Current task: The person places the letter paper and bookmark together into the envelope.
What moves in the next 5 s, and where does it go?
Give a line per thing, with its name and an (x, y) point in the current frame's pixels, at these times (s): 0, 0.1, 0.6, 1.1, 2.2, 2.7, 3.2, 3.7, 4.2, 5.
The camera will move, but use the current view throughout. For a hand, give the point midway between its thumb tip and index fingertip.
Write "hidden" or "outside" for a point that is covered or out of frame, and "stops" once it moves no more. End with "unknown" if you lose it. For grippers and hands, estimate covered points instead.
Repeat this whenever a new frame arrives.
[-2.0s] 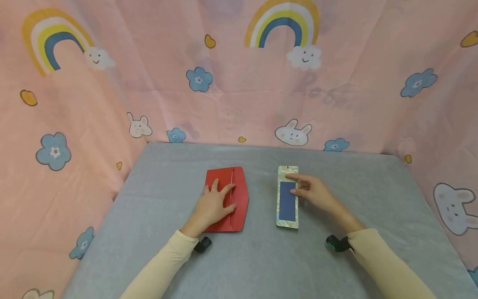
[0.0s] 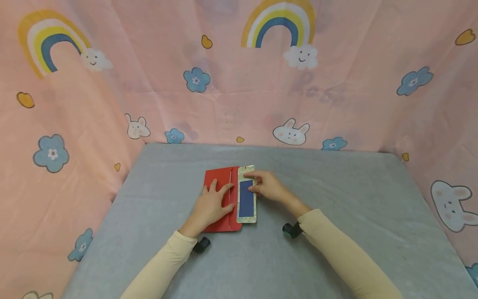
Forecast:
green patterned letter paper with blue bookmark: (246, 194) (246, 195) (242, 196) (240, 196) (236, 198) stops
right hand: (253, 182) (252, 182) (248, 183) (246, 184) (241, 181) (246, 181) (249, 180) (250, 178) (248, 183) (245, 185)

